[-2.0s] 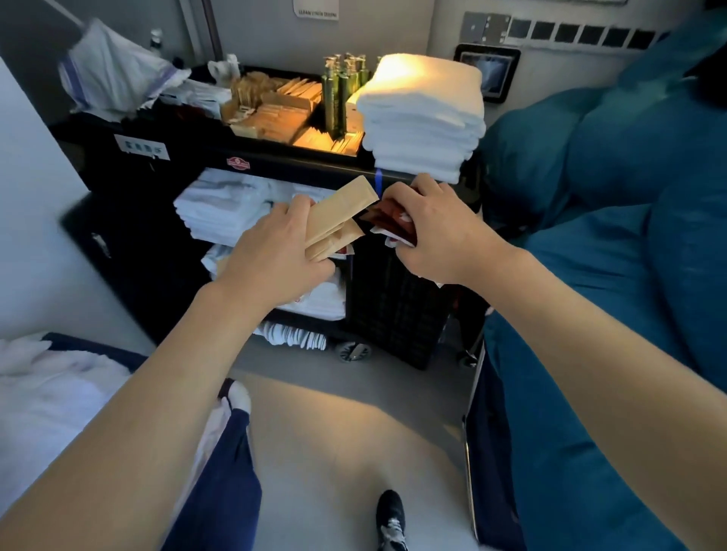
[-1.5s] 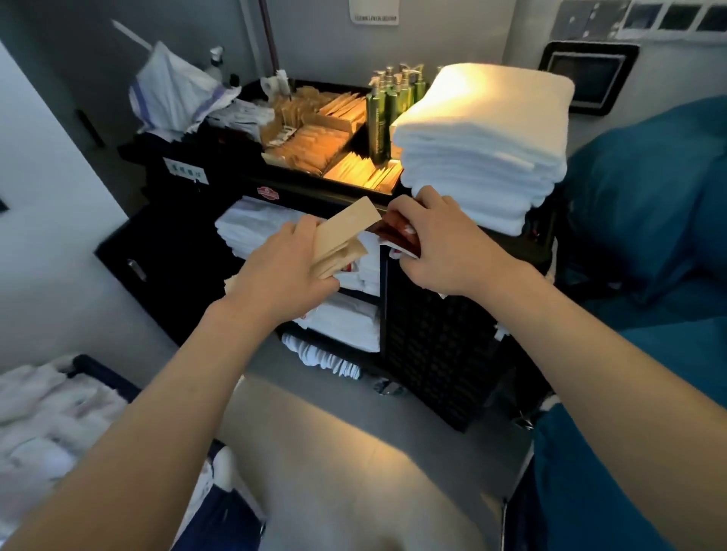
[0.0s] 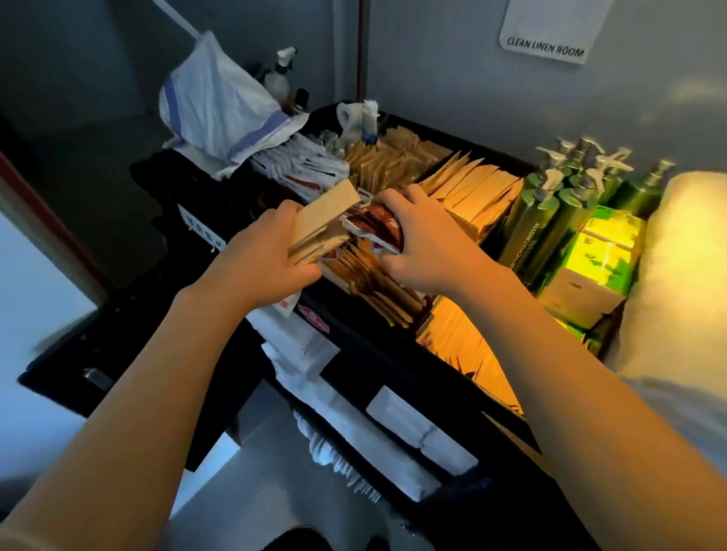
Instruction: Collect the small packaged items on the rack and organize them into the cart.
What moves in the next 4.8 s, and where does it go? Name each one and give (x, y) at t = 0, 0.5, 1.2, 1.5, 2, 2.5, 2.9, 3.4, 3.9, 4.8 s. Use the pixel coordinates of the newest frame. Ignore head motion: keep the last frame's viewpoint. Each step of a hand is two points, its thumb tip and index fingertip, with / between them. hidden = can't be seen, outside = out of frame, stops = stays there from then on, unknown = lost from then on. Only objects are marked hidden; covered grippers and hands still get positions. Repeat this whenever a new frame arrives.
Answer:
bunch of long kraft paper packets: (321, 220) (309, 206) (305, 240) (291, 241) (291, 248) (266, 228) stops
dark red tea sachet: (381, 224) (376, 182) (321, 203) (308, 214) (304, 216) (312, 221) (307, 213) (264, 153) (257, 175) (263, 203)
white and red coffee sachet: (377, 241) (335, 168) (268, 168) (254, 179) (239, 175) (236, 168) stops
left hand: (318, 267)/(306, 221) (296, 235)/(292, 206) (286, 244)/(296, 240) (274, 238)/(284, 229) (281, 228)/(297, 218) (278, 216)/(284, 212) (280, 213)/(289, 207) (259, 160)/(254, 133) (248, 171)/(247, 166) (240, 202)/(245, 183)
right hand: (372, 250)/(374, 196) (361, 206)/(366, 165) (311, 218)/(322, 201) (296, 230)/(302, 219) (278, 226)/(304, 200) (325, 227)/(324, 215) (329, 219)/(325, 212) (276, 159)/(271, 151) (268, 184)/(268, 180) (271, 206)/(269, 209)

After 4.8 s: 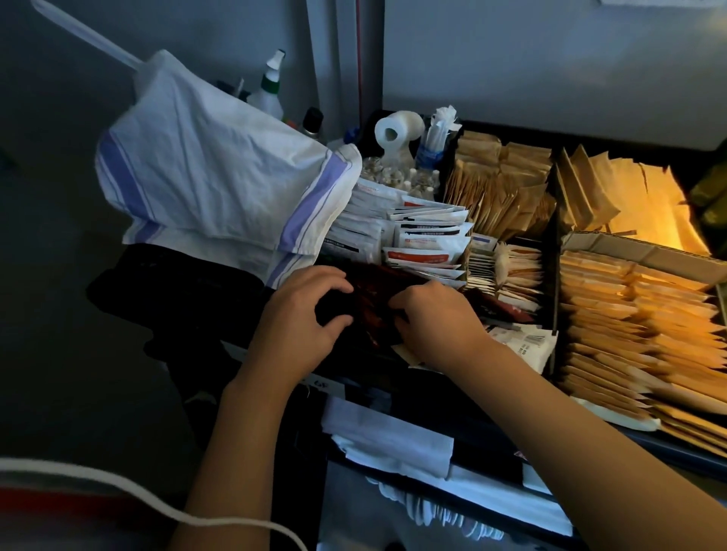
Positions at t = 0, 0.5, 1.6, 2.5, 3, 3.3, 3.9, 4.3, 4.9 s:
dark red tea sachet: hidden hidden (476, 303) (363, 291) (372, 320) hidden hidden hidden hidden
dark red tea sachet: hidden hidden hidden hidden hidden hidden (456, 306) (459, 276) (361, 295)
left hand: (347, 318)/(350, 289) (376, 318)/(365, 304) (455, 315)/(448, 293) (344, 289)/(336, 286) (359, 325)/(361, 320) (362, 318)/(362, 314) (433, 304)/(437, 289) (429, 281)/(435, 242) (341, 285)/(348, 279)
right hand: (397, 309)/(387, 311) (386, 323)/(389, 316) (503, 300)/(492, 285) (381, 305)/(377, 294) (376, 340)/(382, 318) (424, 313)/(429, 294) (474, 301)/(464, 292) (484, 272)/(475, 265) (386, 305)/(379, 297)

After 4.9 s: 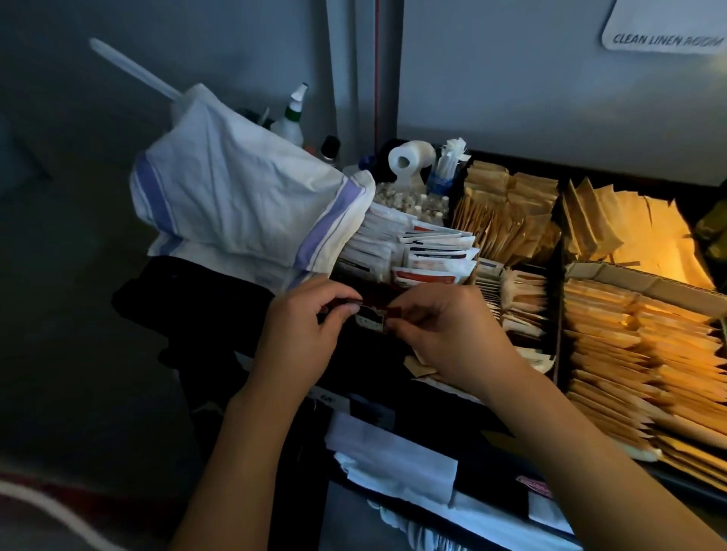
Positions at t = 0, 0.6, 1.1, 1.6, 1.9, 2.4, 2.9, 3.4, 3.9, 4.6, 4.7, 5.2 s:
dark red tea sachet: (370, 314) (381, 339) (383, 346) hidden hidden hidden hidden hidden hidden hidden hidden hidden
dark red tea sachet: hidden hidden hidden (464, 336) (468, 335) (448, 303) (376, 313) (382, 313) (390, 307) (416, 320) (409, 325) (398, 316)
left hand: (351, 303)/(358, 298) (365, 329)/(372, 324) (373, 341)/(374, 334) (435, 324)/(442, 314) (450, 330)/(461, 313) (433, 302)/(440, 289) (362, 315)/(364, 305) (365, 311)/(372, 303) (371, 311)/(378, 296) (358, 334)/(364, 329) (359, 333)/(365, 323) (366, 323)/(367, 278)
right hand: (393, 324)/(387, 316) (400, 346)/(395, 339) (393, 351)/(396, 341) (479, 337)/(476, 317) (483, 341)/(471, 322) (463, 300)/(452, 287) (401, 318)/(398, 317) (397, 323)/(406, 332) (406, 324)/(420, 331) (426, 341)/(443, 344) (420, 341)/(438, 348) (410, 348)/(422, 353)

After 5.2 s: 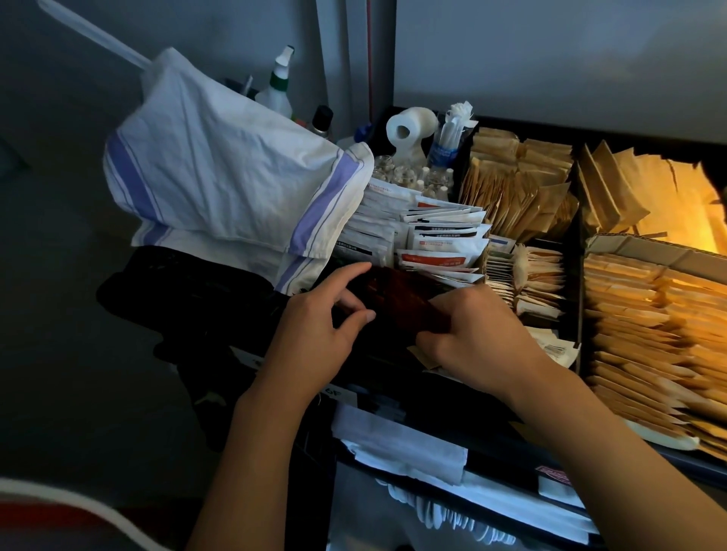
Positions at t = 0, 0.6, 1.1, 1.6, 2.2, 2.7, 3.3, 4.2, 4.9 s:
dark red tea sachet: (407, 303) (411, 302) (390, 307) (393, 318) hidden hidden hidden hidden hidden
dark red tea sachet: hidden hidden hidden hidden (466, 324) (475, 329) (433, 275) (395, 302) hidden
white and red coffee sachet: (552, 347) (552, 347) (552, 347) (552, 347) (552, 347) (552, 347) (552, 347) (552, 347) (555, 330)
left hand: (371, 311)/(370, 263) (368, 321)/(370, 327) (371, 320)/(370, 273) (384, 309)/(391, 309) (445, 309)/(457, 295) (457, 316)/(469, 311) (405, 270)/(413, 254) (377, 296)/(387, 290) (485, 329)/(497, 310)
right hand: (420, 337)/(434, 343) (426, 325)/(445, 327) (396, 332)/(400, 319) (400, 324)/(399, 324) (491, 323)/(479, 302) (472, 346)/(468, 319) (465, 279)/(454, 266) (412, 303)/(407, 308) (525, 363)/(517, 317)

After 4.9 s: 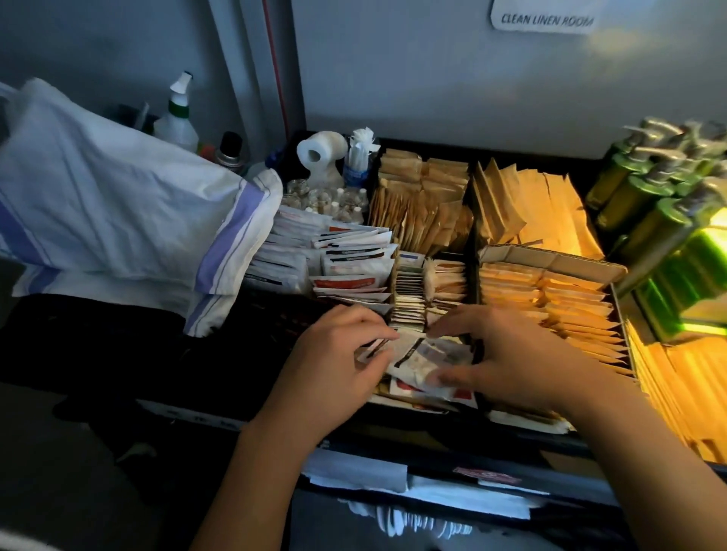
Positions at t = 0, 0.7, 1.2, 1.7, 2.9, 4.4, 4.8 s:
white and red coffee sachet: (418, 359) (477, 332) (418, 265) (360, 236) (364, 249) hidden hidden
white and red coffee sachet: (429, 392) (429, 392) (429, 392) (429, 392) (433, 367) (436, 277) (390, 225)
left hand: (390, 350)/(400, 330) (409, 330)/(420, 316) (365, 254)/(374, 242) (335, 222)/(346, 212) (425, 356)/(427, 348) (403, 290)/(408, 268) (356, 230)/(341, 201)
right hand: (426, 378)/(421, 332) (439, 343)/(430, 334) (422, 277)/(414, 262) (381, 248)/(377, 237) (440, 369)/(430, 336) (464, 301)/(466, 271) (415, 232)/(440, 180)

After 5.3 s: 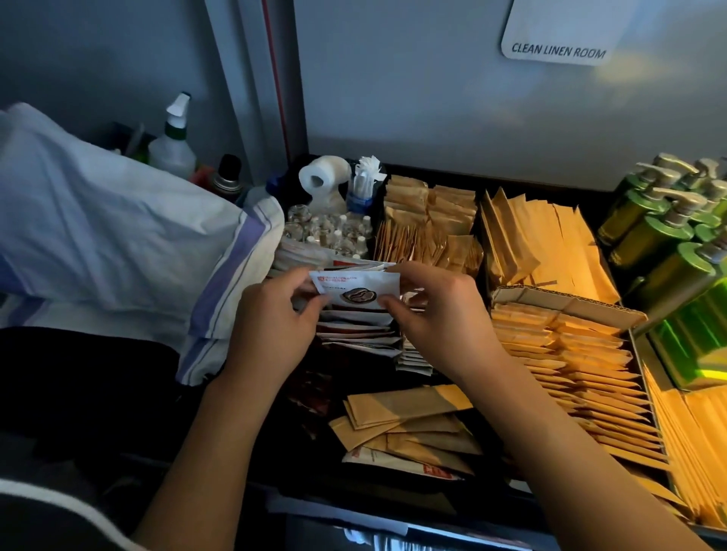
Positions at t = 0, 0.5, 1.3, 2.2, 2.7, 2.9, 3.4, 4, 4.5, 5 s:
bunch of long kraft paper packets: (403, 409) (403, 409) (403, 409) (390, 396) (395, 388) (397, 381) (514, 342) outside (678, 428) (657, 435)
white and red coffee sachet: (357, 290) (362, 302) (373, 306) (363, 308) (363, 308) (363, 308) hidden hidden hidden hidden
left hand: (326, 296)/(326, 278) (337, 299)/(343, 290) (345, 320)/(354, 305) (378, 406)/(405, 379) (388, 403)/(401, 374) (394, 411)/(407, 368) (524, 366)/(557, 330) outside (717, 422)/outside (707, 428)/(719, 431)
right hand: (385, 294)/(385, 280) (388, 303)/(379, 296) (411, 330)/(396, 315) (409, 399)/(389, 390) (422, 405)/(413, 394) (439, 400)/(421, 386) (595, 377)/(570, 337) outside (715, 450)/(721, 440) (699, 458)/(696, 445)

